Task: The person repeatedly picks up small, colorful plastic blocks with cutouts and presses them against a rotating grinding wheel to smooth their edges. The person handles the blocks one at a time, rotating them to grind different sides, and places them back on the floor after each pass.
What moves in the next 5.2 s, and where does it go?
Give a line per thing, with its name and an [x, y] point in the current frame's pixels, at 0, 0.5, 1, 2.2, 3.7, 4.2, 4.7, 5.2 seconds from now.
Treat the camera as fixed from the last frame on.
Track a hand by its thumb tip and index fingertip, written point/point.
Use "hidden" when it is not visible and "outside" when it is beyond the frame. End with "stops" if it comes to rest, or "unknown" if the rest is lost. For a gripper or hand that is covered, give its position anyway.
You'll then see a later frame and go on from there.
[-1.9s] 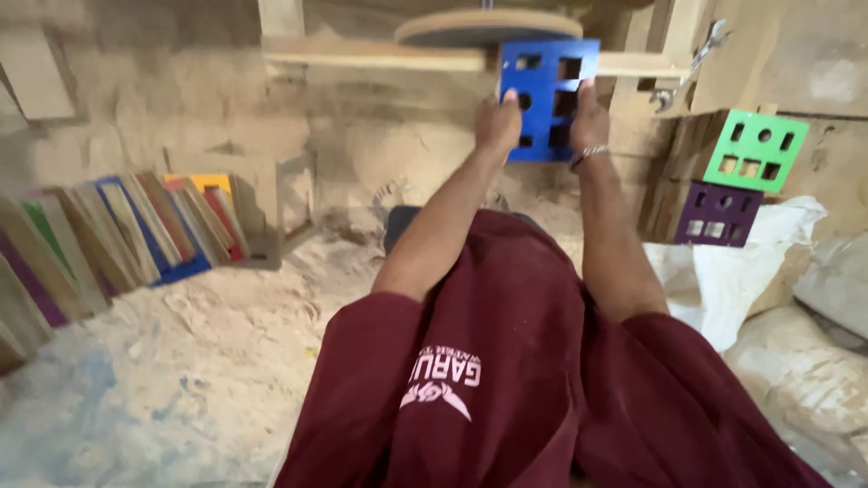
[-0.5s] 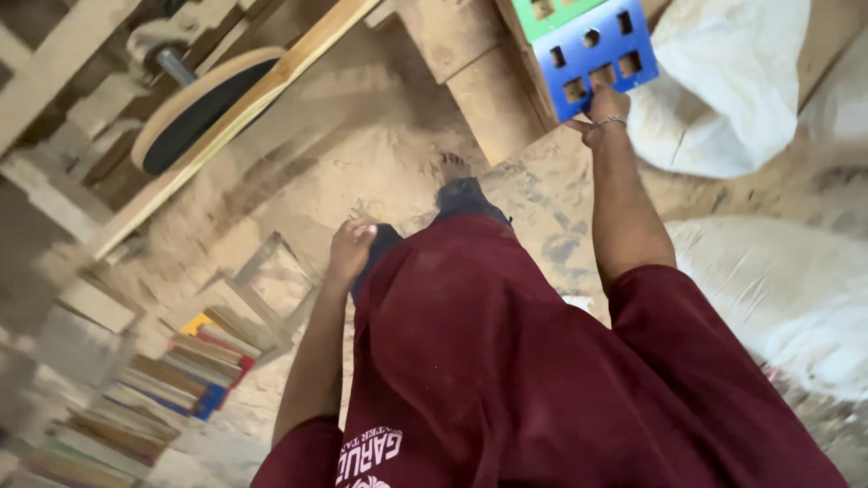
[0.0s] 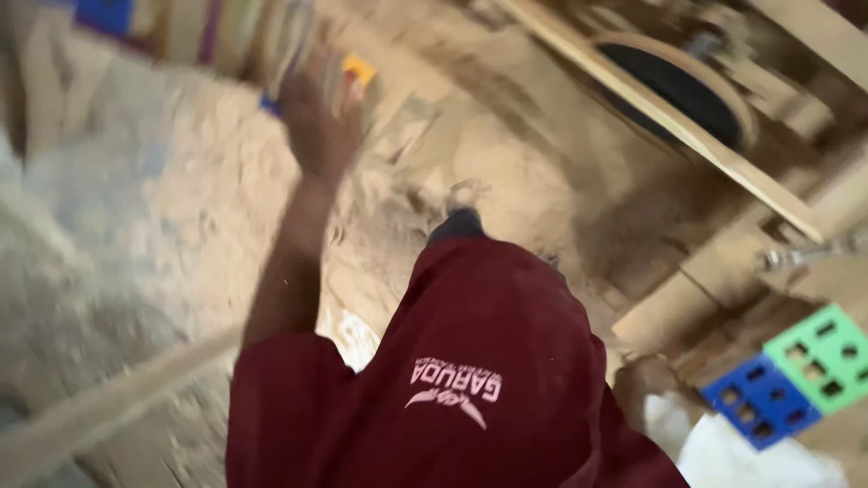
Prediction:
blue wooden block with cutouts: [104, 14] [166, 83] [485, 146] [740, 164] [707, 196] [709, 159] [780, 195] [737, 267]
left hand: [355, 96]/[319, 61] [179, 86]/[144, 65] [508, 222]/[493, 214] [694, 134]/[678, 151] [674, 175]/[669, 177] [675, 134]/[671, 145] [749, 164]/[735, 177] [693, 251]/[698, 235]
right hand: [623, 292]/[620, 294] [591, 237]/[593, 236] [487, 220]/[508, 186] [790, 180]/[748, 201] [748, 201]/[717, 195] [750, 160]/[713, 176] [828, 195]/[789, 211] [751, 249]/[765, 255]

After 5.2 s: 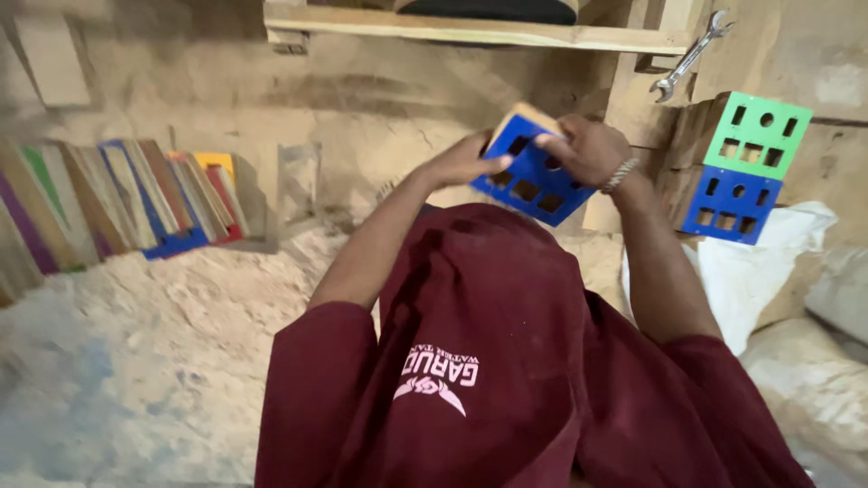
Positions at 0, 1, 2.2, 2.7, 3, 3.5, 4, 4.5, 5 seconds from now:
blue wooden block with cutouts: [537, 165] [491, 66] [574, 185] [583, 198] [600, 206] [594, 204] [521, 172] [479, 89] [487, 82]
left hand: [506, 166]/[510, 145] [454, 63]/[458, 87] [504, 214]/[504, 169] [517, 220]/[530, 194] [522, 219]/[536, 186] [549, 239]/[578, 188] [481, 181]/[477, 156] [445, 79]/[447, 85] [460, 76]/[465, 85]
right hand: [544, 139]/[563, 133] [548, 54]/[526, 84] [622, 217]/[628, 162] [620, 204]/[631, 174] [635, 211]/[649, 180] [609, 234]/[634, 181] [580, 170]/[593, 136] [516, 70]/[506, 103] [527, 71]/[512, 102]

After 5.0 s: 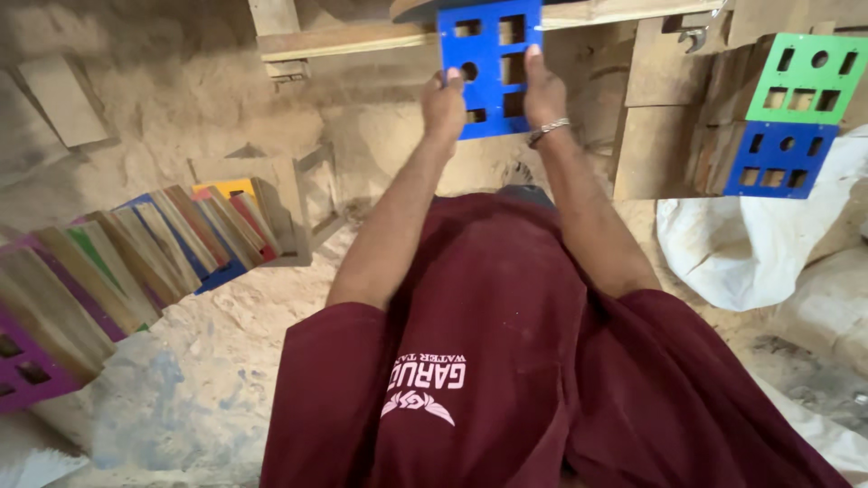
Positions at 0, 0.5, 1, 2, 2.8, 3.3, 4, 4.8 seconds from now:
blue wooden block with cutouts: [491, 68] [513, 118] outside outside [752, 375] outside [268, 198] [485, 209]
left hand: [456, 70]/[466, 75] [522, 58]/[522, 64] [551, 238]/[556, 191] [600, 317]/[621, 303] [622, 317]/[674, 332] [484, 282]/[483, 247] [324, 120]/[339, 124] [466, 107]/[471, 108]
right hand: [536, 48]/[525, 81] [613, 42]/[593, 71] [613, 267]/[624, 255] [661, 284]/[698, 276] [651, 324]/[713, 324] [566, 304]/[592, 274] [390, 93]/[401, 102] [549, 85]/[542, 103]

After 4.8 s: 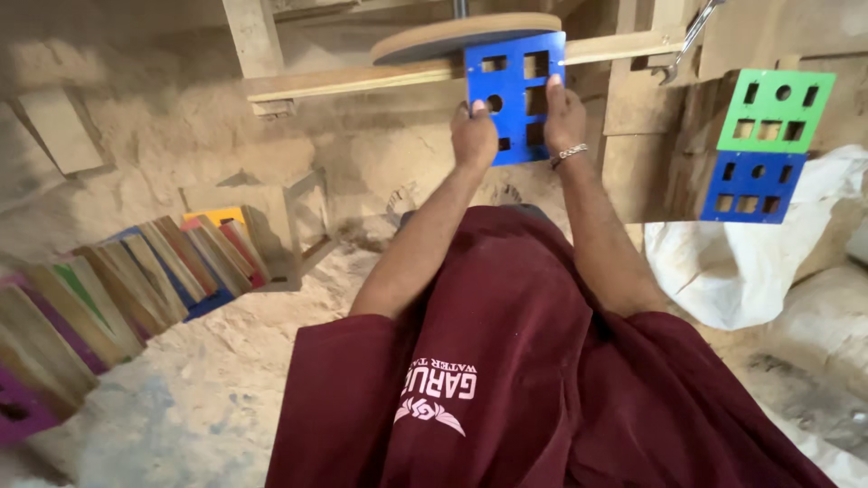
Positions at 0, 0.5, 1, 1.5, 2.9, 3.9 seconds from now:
blue wooden block with cutouts: [517, 99] [655, 200] [714, 206] [766, 145] [827, 40] [827, 40]
magenta wooden block with cutouts: [22, 404] hidden hidden hidden hidden [447, 159]
left hand: [477, 100]/[481, 103] [553, 216]/[560, 172] [603, 205]/[607, 151] [425, 246]/[418, 235] [205, 227]/[174, 226] [463, 228]/[444, 211]
right hand: [554, 79]/[547, 100] [657, 200]/[676, 163] [679, 228]/[686, 221] [756, 135]/[737, 143] [696, 139]/[694, 140] [469, 209]/[467, 173]

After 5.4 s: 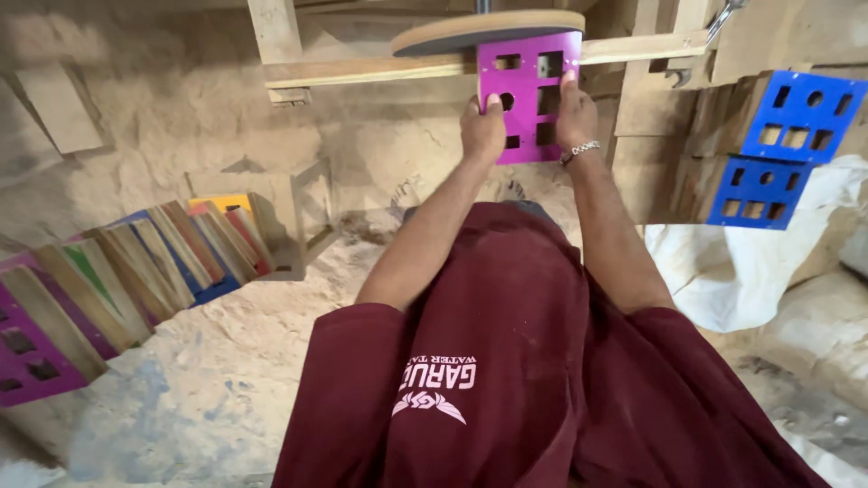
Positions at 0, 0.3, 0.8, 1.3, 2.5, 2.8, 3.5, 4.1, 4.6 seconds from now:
magenta wooden block with cutouts: [528, 98] [592, 107] [565, 174] [475, 99] [541, 204] [491, 171] [482, 80] [610, 97] [528, 123]
left hand: [493, 98]/[492, 99] [557, 94]/[552, 96] [513, 195]/[498, 153] [442, 93]/[440, 94] [512, 241]/[474, 176] [453, 178]/[448, 157] [439, 84]/[443, 97] [565, 96]/[562, 103] [480, 138]/[473, 117]
right hand: [571, 80]/[559, 113] [639, 79]/[616, 112] [611, 181]/[608, 151] [513, 81]/[508, 100] [591, 208]/[598, 175] [542, 158]/[589, 109] [537, 58]/[513, 89] [672, 76]/[637, 109] [585, 110]/[569, 111]

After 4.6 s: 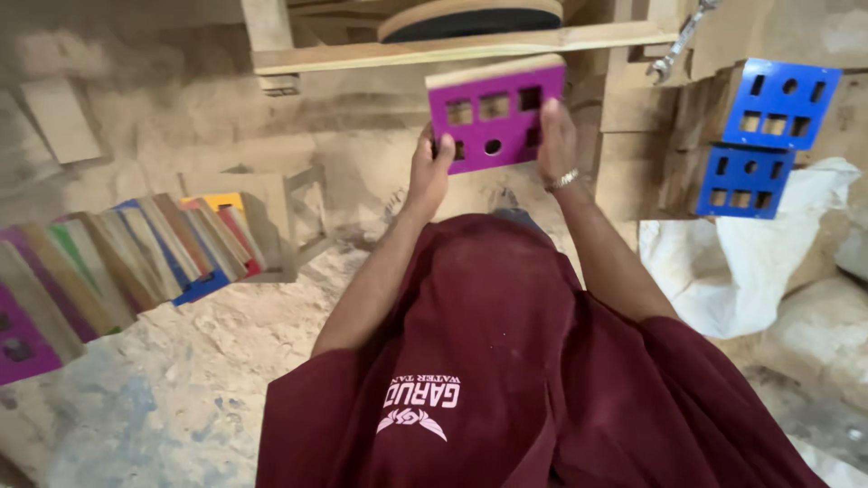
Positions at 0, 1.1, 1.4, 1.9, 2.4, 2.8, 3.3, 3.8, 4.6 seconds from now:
magenta wooden block with cutouts: [496, 117] [587, 148] [507, 172] [458, 92] [522, 104] [606, 70] [598, 171] [527, 153] [492, 81]
left hand: [450, 132]/[443, 112] [541, 163]/[502, 123] [481, 161]/[477, 145] [422, 97]/[424, 109] [485, 90]/[489, 96] [571, 51]/[565, 64] [553, 201]/[517, 139] [487, 167]/[474, 140] [451, 88]/[457, 94]
right hand: [550, 102]/[536, 104] [639, 126]/[642, 132] [546, 127]/[559, 101] [498, 68]/[493, 95] [564, 63]/[550, 94] [658, 36]/[631, 71] [660, 176]/[639, 146] [577, 142]/[595, 105] [542, 53]/[535, 81]

